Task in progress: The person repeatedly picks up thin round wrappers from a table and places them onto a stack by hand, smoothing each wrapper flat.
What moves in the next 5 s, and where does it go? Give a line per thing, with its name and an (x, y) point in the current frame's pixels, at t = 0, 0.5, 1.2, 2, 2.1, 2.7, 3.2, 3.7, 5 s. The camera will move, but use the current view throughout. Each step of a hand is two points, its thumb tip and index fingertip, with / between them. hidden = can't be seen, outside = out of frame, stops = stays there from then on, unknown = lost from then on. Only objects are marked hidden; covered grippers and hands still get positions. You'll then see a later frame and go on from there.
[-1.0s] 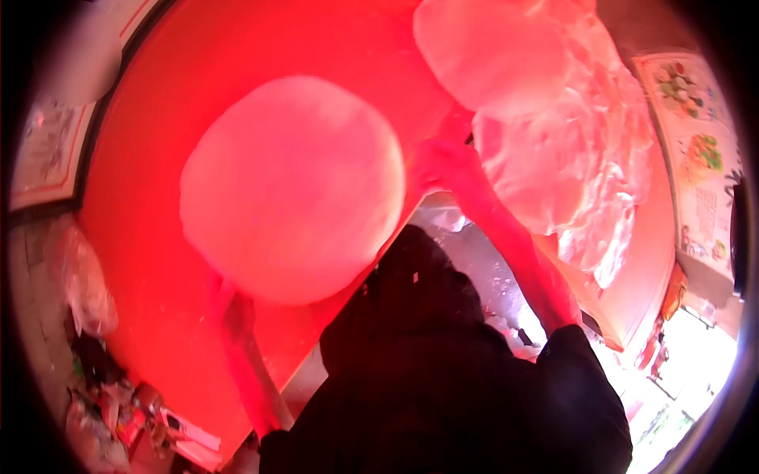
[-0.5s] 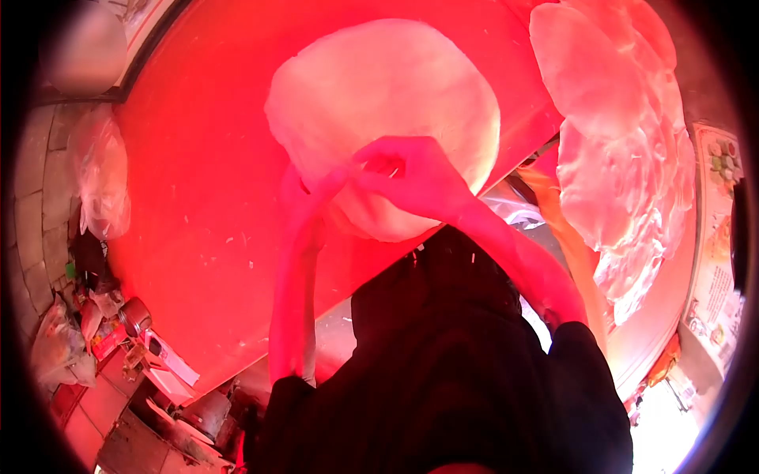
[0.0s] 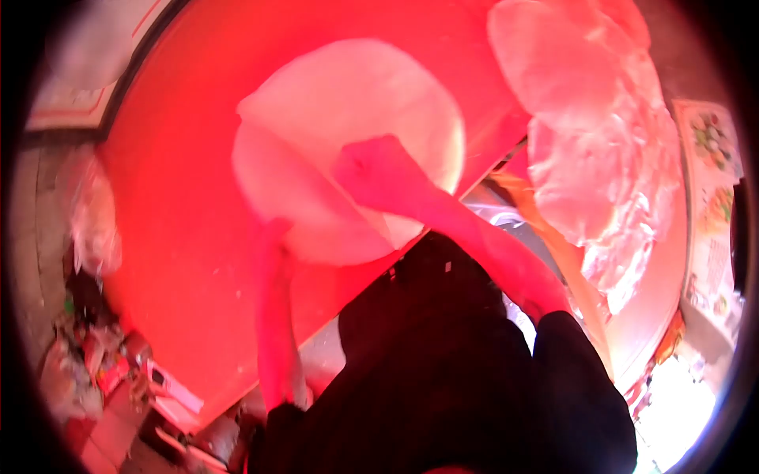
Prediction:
thin round wrapper: (362, 124) outside (566, 82) (566, 82) hidden hidden hidden hidden hidden
thin round wrapper: (296, 201) (296, 201) (364, 141) (372, 135) (416, 102) (535, 137) (505, 125) (500, 120) (568, 104)
right hand: (343, 181)/(342, 171) (468, 108)/(462, 92) (361, 207)/(348, 188) (366, 158)/(366, 150) (452, 117)/(447, 108) (615, 119)/(608, 115) (608, 140)/(606, 132) (475, 178)/(472, 161) (617, 117)/(618, 121)

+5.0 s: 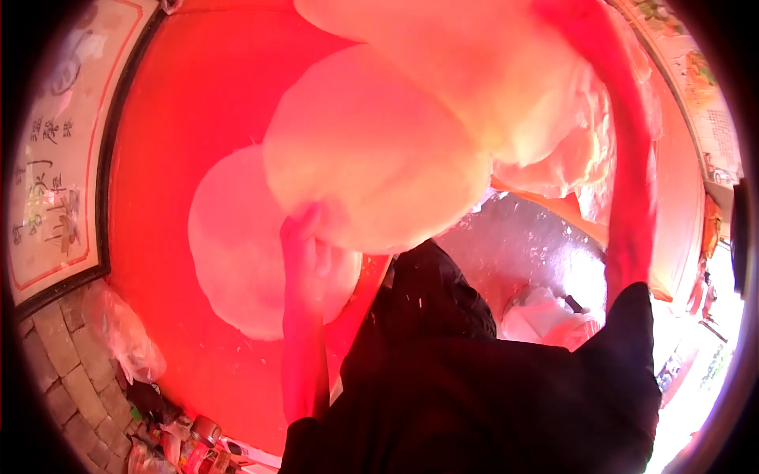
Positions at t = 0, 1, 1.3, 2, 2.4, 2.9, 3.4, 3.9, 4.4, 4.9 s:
thin round wrapper: (474, 53) (475, 83) hidden hidden hidden hidden hidden hidden hidden hidden
thin round wrapper: (374, 154) (282, 188) (374, 85) (371, 107) (371, 107) (371, 107) (371, 107) (371, 107) hidden hidden
thin round wrapper: (261, 243) (261, 243) (261, 243) (261, 243) (261, 243) (257, 258) (257, 259) (261, 250) (387, 47) (286, 113)
left hand: (323, 201)/(329, 192) (163, 153)/(189, 116) (131, 192)/(148, 151) (173, 380)/(168, 354) (192, 408)/(184, 385) (206, 409)/(198, 388) (221, 407)/(213, 387) (235, 401)/(225, 381) (221, 307)/(212, 274) (234, 332)/(220, 302)
right hand: (534, 36)/(539, 40) (428, 165)/(418, 139) (485, 57)/(489, 28) (339, 240)/(332, 213) (271, 332)/(253, 312) (256, 317)/(255, 303) (262, 328)/(256, 308) (270, 317)/(271, 309) outside/(425, 2) (210, 211)/(224, 221)

